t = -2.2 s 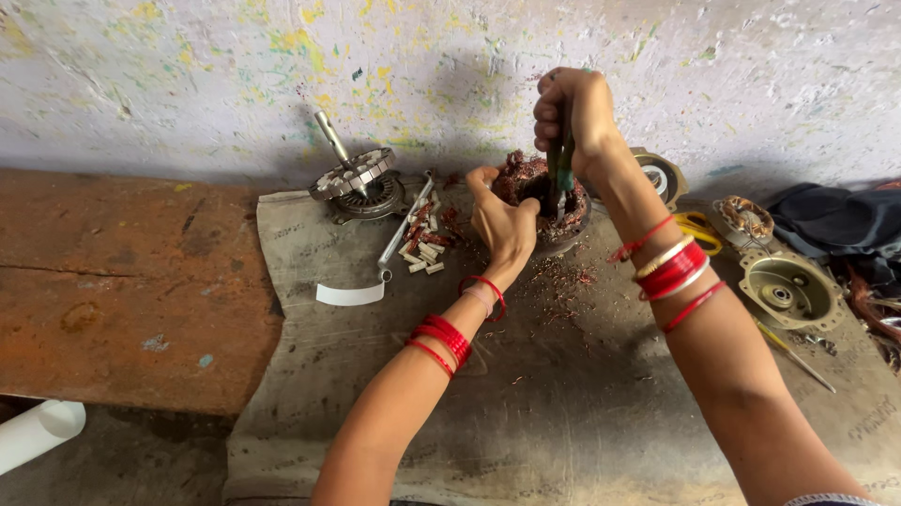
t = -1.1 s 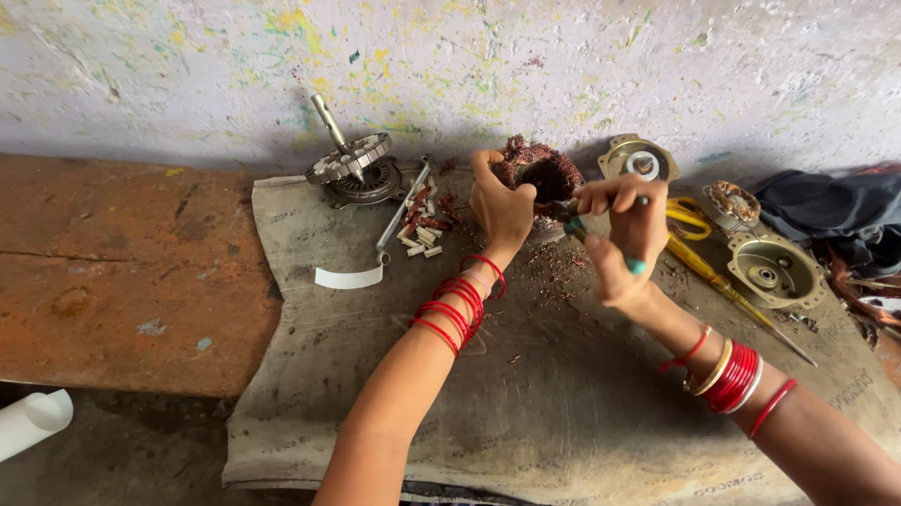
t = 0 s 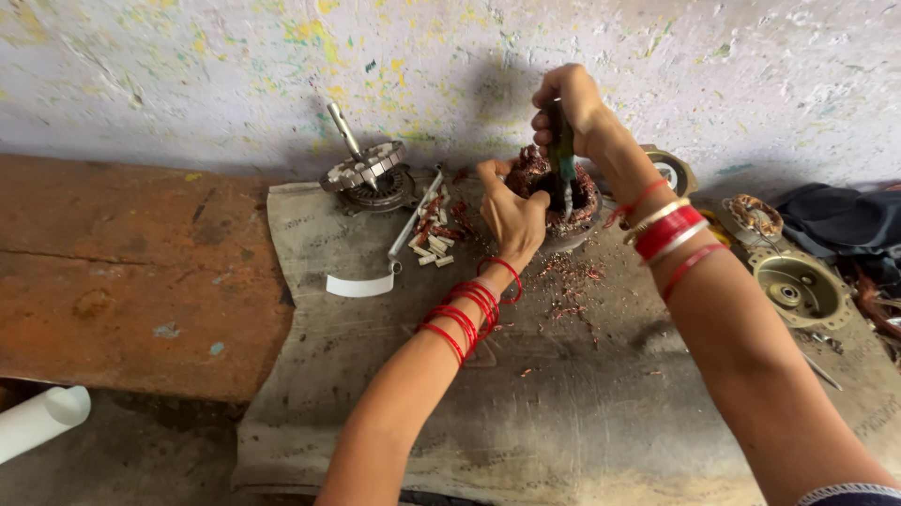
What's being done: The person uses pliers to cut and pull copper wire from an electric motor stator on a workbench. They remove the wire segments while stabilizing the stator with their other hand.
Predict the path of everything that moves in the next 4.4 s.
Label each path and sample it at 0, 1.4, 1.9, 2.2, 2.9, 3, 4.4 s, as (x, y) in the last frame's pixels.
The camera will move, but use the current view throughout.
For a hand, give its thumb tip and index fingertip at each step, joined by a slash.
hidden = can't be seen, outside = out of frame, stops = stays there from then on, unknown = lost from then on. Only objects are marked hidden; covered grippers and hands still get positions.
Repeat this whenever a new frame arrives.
green-handled pliers: (563, 155) (574, 289) (592, 157) (569, 150) (574, 291) (574, 297) (596, 270)
right hand: (542, 91)/(546, 101) (558, 309)/(597, 290) (596, 110)/(593, 105) (560, 91)/(549, 102) (564, 304)/(598, 282) (556, 309)/(595, 288) (585, 279)/(617, 252)

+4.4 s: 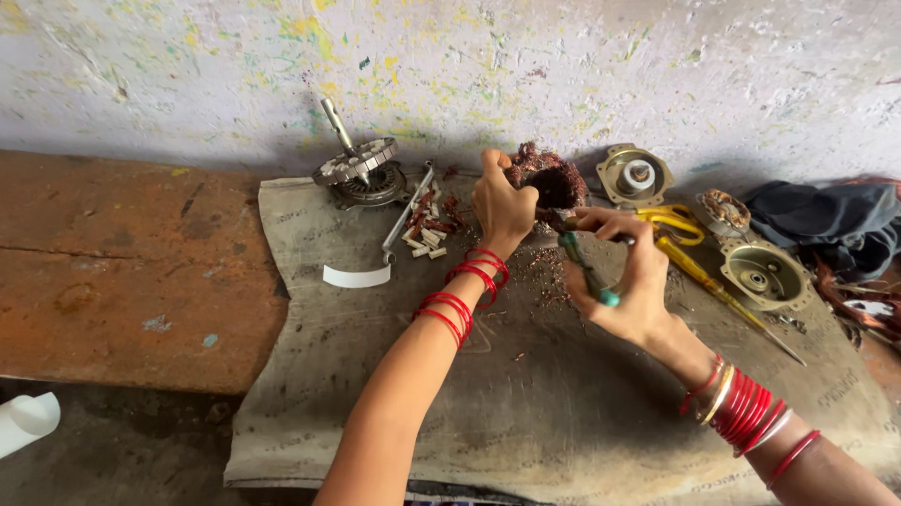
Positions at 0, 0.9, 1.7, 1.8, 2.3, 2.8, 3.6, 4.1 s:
green-handled pliers: (586, 253) (567, 142) (571, 270) (559, 278) (606, 173) (560, 140) (560, 274) (574, 144)
right hand: (575, 262)/(605, 234) (568, 104)/(560, 101) (558, 283)/(590, 259) (545, 295)/(577, 272) (617, 165)/(615, 141) (557, 96)/(548, 104) (544, 292)/(572, 278) (577, 105)/(571, 98)

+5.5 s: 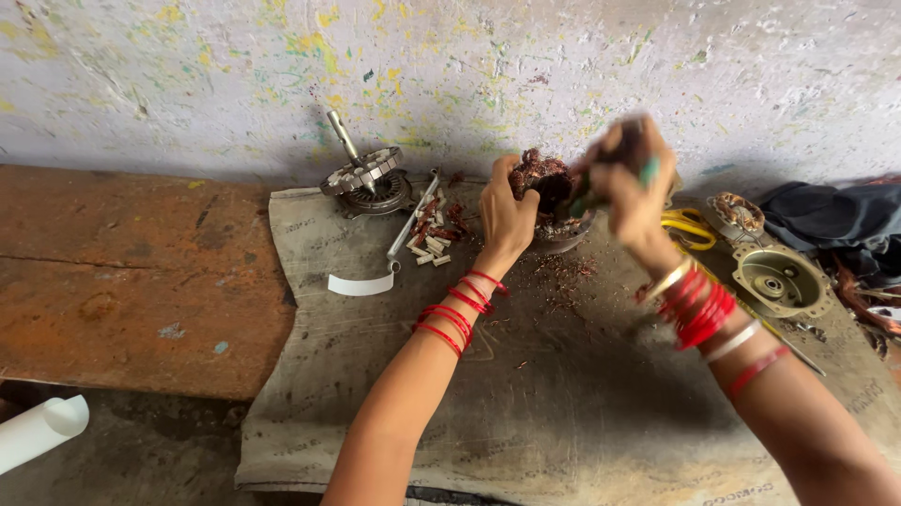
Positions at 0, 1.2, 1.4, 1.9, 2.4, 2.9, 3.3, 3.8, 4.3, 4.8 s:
green-handled pliers: (602, 183) (563, 281) (573, 268) (560, 145) (577, 151) (567, 275) (569, 273) (573, 149) (586, 157) (563, 277)
left hand: (528, 187)/(516, 155) (526, 189)/(538, 161) stops
right hand: (604, 170)/(611, 145) (543, 290)/(579, 272) (557, 272)/(587, 252) (550, 100)/(546, 107) (578, 121)/(580, 107) (553, 279)/(582, 260) (556, 274)/(584, 258) (564, 113)/(569, 103) (589, 132)/(594, 109) (541, 289)/(583, 270)

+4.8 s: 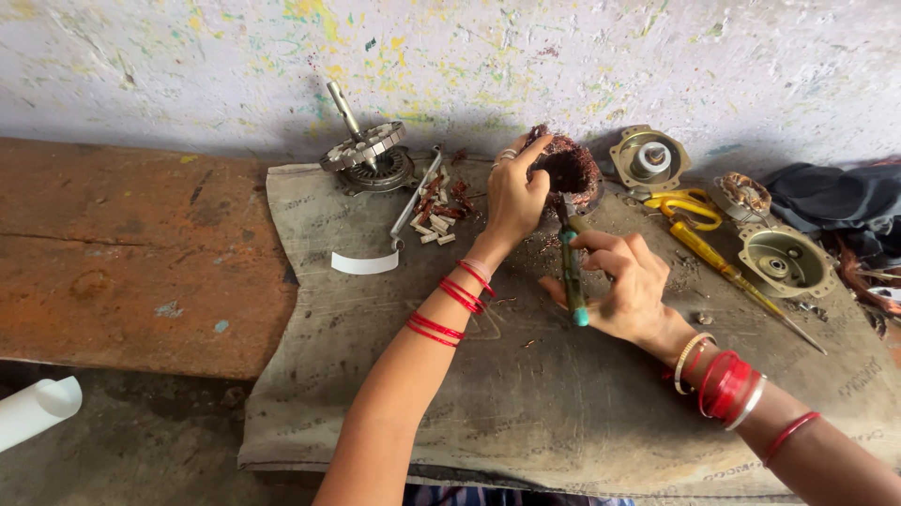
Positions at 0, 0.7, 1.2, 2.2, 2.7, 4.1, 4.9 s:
green-handled pliers: (572, 263) (576, 123) (586, 132) (610, 136) (593, 125) (621, 119) (628, 116)
left hand: (537, 171)/(545, 136) (535, 172)/(540, 135) (531, 175)/(540, 137) (535, 174)/(544, 137) (534, 173)/(541, 138) (562, 210)/(560, 195) (506, 164)/(515, 95)
right hand: (548, 275)/(594, 256) (570, 74)/(560, 77) (583, 105)/(588, 91) (625, 99)/(626, 66) (636, 39)/(601, 44) (662, 56)/(610, 40) (682, 38)/(622, 32)

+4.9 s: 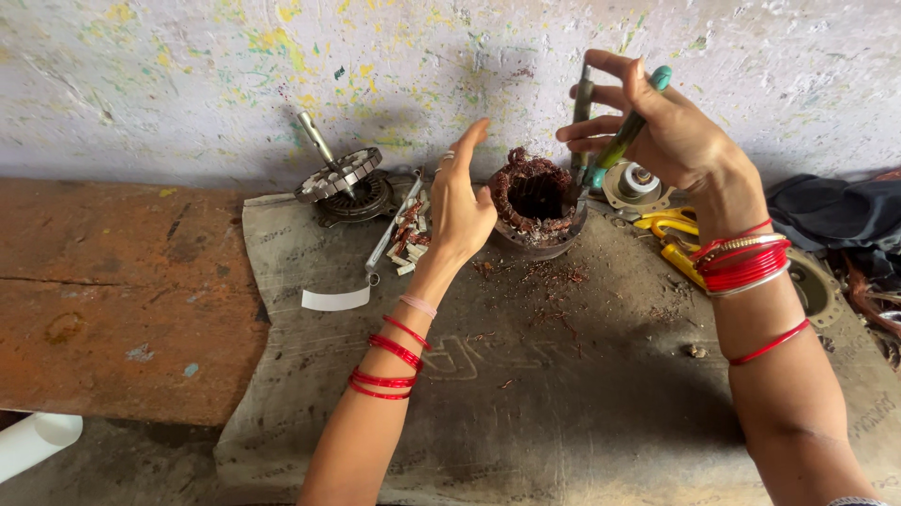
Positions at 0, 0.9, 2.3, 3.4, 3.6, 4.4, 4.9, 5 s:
green-handled pliers: (597, 143) (618, 136) (623, 135) (596, 124) (582, 135) (564, 156) (570, 135) (559, 141)
motor stator with copper windings: (536, 205) (536, 205) (541, 207) (520, 208) (523, 209) (522, 209) (519, 216) (519, 216)
left hand: (479, 192)/(482, 123) (494, 183)/(501, 169) (519, 260)/(523, 223) (528, 257)/(529, 181) (522, 220)/(525, 150) (527, 261)/(522, 192) (549, 208)/(534, 161) (545, 196)/(538, 184)
right hand: (644, 65)/(590, 54) (661, 52)/(618, 39) (672, 49)/(624, 36) (694, 52)/(620, 5) (667, 78)/(588, 27) (570, 126)/(552, 61) (654, 53)/(609, 8) (628, 65)/(584, 26)

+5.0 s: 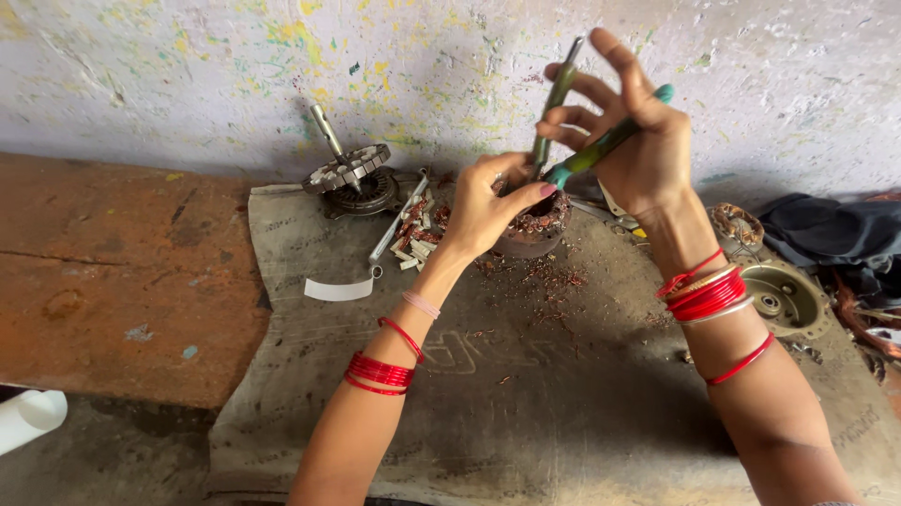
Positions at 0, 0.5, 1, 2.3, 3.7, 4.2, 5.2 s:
green-handled pliers: (567, 138) (555, 155) (630, 222) (599, 243) (601, 246) (607, 244) (596, 259)
left hand: (551, 190)/(544, 180) (532, 166)/(540, 174) (543, 175)/(541, 156) (540, 237)/(543, 209) (535, 211)/(530, 215) stops
right hand: (639, 65)/(596, 28) (557, 213)/(557, 104) (619, 231)/(647, 221) (613, 266)/(630, 242) (615, 276)/(625, 250) (638, 274)/(644, 237) (622, 296)/(635, 263)

